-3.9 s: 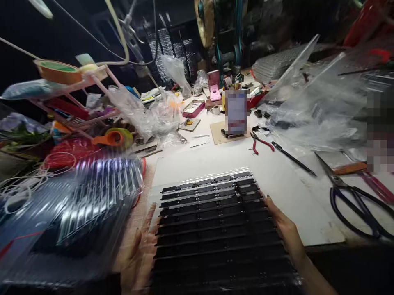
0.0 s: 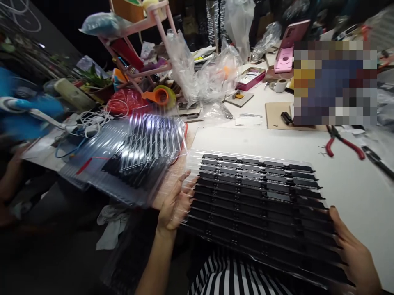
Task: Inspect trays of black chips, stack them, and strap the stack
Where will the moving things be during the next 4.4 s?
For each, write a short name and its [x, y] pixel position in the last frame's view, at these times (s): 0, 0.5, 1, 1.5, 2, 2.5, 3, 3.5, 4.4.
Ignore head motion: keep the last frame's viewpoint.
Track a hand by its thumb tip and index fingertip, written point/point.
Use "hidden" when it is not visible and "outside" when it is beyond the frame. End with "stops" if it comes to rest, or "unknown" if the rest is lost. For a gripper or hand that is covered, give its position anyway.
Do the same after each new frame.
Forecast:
clear ribbed plastic chip tray: [252, 205] [251, 205] [250, 201] [251, 199] [252, 198] [253, 198] [252, 197] [249, 195] [251, 182]
left hand: [183, 183]/[189, 171] [183, 183]/[190, 171] [180, 182]/[189, 169] [184, 183]/[189, 168] [184, 182]/[188, 168] [185, 182]/[190, 170] [185, 181]/[191, 169] [184, 180]/[193, 168] [189, 189]/[191, 169]
right hand: [321, 213]/[326, 207] [334, 212]/[324, 204] [328, 208]/[319, 206] [322, 204]/[310, 193] [319, 207]/[314, 201] [325, 218]/[316, 201] [324, 221]/[318, 202] [329, 207]/[314, 202] [332, 207]/[323, 194]

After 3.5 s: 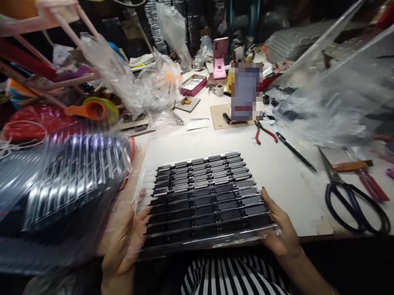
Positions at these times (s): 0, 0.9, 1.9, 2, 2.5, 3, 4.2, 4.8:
clear ribbed plastic chip tray: [202, 201] [203, 187] [212, 188] [210, 188] [204, 187] [201, 185] stops
left hand: [133, 207]/[145, 189] [140, 216]/[143, 191] [146, 217]/[152, 196] [142, 219]/[150, 196] [143, 225]/[145, 195] [140, 219]/[144, 193] [145, 216]/[148, 196] [147, 216]/[148, 197]
right hand: [258, 191]/[249, 190] [263, 189]/[255, 180] [270, 192]/[263, 181] [271, 193]/[262, 182] [264, 193]/[254, 183] [263, 190]/[249, 183] [266, 196]/[259, 183] [270, 197]/[260, 184]

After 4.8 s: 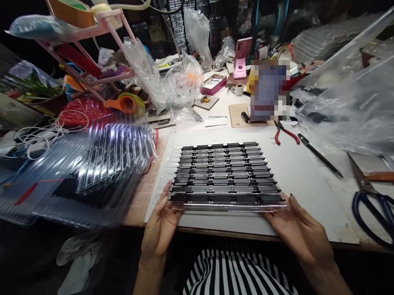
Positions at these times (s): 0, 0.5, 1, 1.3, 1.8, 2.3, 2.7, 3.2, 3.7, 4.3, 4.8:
clear ribbed plastic chip tray: [220, 174] [222, 174] [223, 175] [224, 173] [220, 171] [220, 167] [215, 168] [217, 180] [217, 189] [220, 186] [230, 190]
left hand: [168, 197]/[169, 181] [169, 199]/[169, 182] [165, 201]/[168, 183] [165, 199]/[169, 183] [161, 195]/[167, 180] [160, 191]/[166, 178] [163, 191]/[168, 178] [167, 194]/[168, 180] [200, 238]/[187, 211] [208, 162]/[202, 148] [161, 184]/[161, 171]

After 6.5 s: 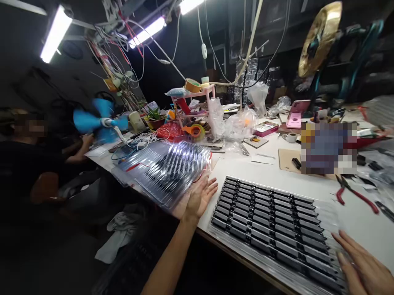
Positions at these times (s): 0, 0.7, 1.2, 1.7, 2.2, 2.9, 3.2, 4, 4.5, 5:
clear ribbed plastic chip tray: [271, 225] [271, 225] [273, 230] [273, 229] [272, 246] [296, 231] [268, 222] [266, 220] [268, 222] [270, 222]
clear ribbed plastic chip tray: [179, 166] [281, 161] [273, 224] [278, 223] [280, 243] [300, 236] [273, 229] [269, 224] [267, 224] [271, 224]
left hand: [207, 178]/[210, 175] [198, 187]/[199, 178] [219, 200]/[221, 190] [227, 198]/[228, 187] [218, 208]/[226, 198] [207, 197]/[210, 194] [219, 184]/[214, 195] [220, 198]/[221, 187] [213, 193]/[218, 185] [226, 180]/[228, 185]
right hand: [334, 259]/[333, 234] outside/[377, 219] [354, 239]/[360, 232] [353, 241]/[335, 219] [389, 286]/[345, 238] unknown

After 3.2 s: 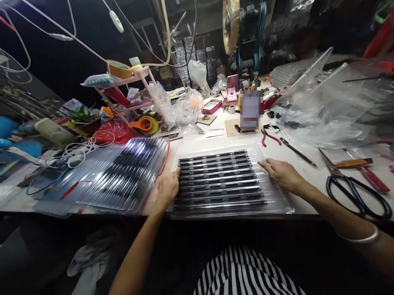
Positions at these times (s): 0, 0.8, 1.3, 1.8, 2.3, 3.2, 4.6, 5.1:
clear ribbed plastic chip tray: [225, 180] [223, 179] [223, 180] [225, 179] [223, 178] [220, 157] [232, 125] [222, 176]
left hand: [178, 167]/[178, 179] [183, 180]/[183, 170] [175, 178]/[180, 169] [186, 162]/[189, 166] [178, 179]/[179, 172] [147, 176]/[155, 172] [189, 154]/[185, 153] [176, 179]/[177, 180]
right hand: [258, 161]/[263, 169] [230, 167]/[226, 155] [254, 167]/[256, 156] [257, 169]/[257, 159] [258, 169]/[261, 159] [273, 147]/[271, 138] [273, 141]/[272, 141] [271, 186]/[266, 167]

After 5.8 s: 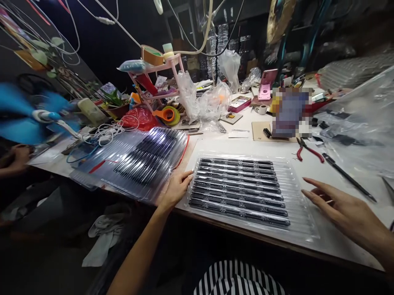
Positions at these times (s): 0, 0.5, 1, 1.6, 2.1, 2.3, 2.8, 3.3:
clear ribbed plastic chip tray: [246, 191] [245, 187] [245, 189] [259, 227] [265, 174] [251, 175] [248, 194] [249, 192]
clear ribbed plastic chip tray: [246, 194] [245, 190] [245, 192] [259, 231] [266, 177] [253, 173] [250, 190] [251, 188]
left hand: [194, 175]/[196, 171] [215, 175]/[210, 161] [220, 183]/[215, 165] [187, 219]/[200, 204] [188, 172]/[193, 166] [194, 152]/[196, 158] [212, 169]/[208, 161] [232, 181]/[230, 163]
right hand: [306, 194]/[302, 181] [261, 199]/[258, 170] [245, 186]/[242, 167] [347, 269]/[321, 232] [347, 172]/[334, 174] [314, 159]/[313, 169] [281, 176]/[286, 173] [248, 188]/[245, 165]

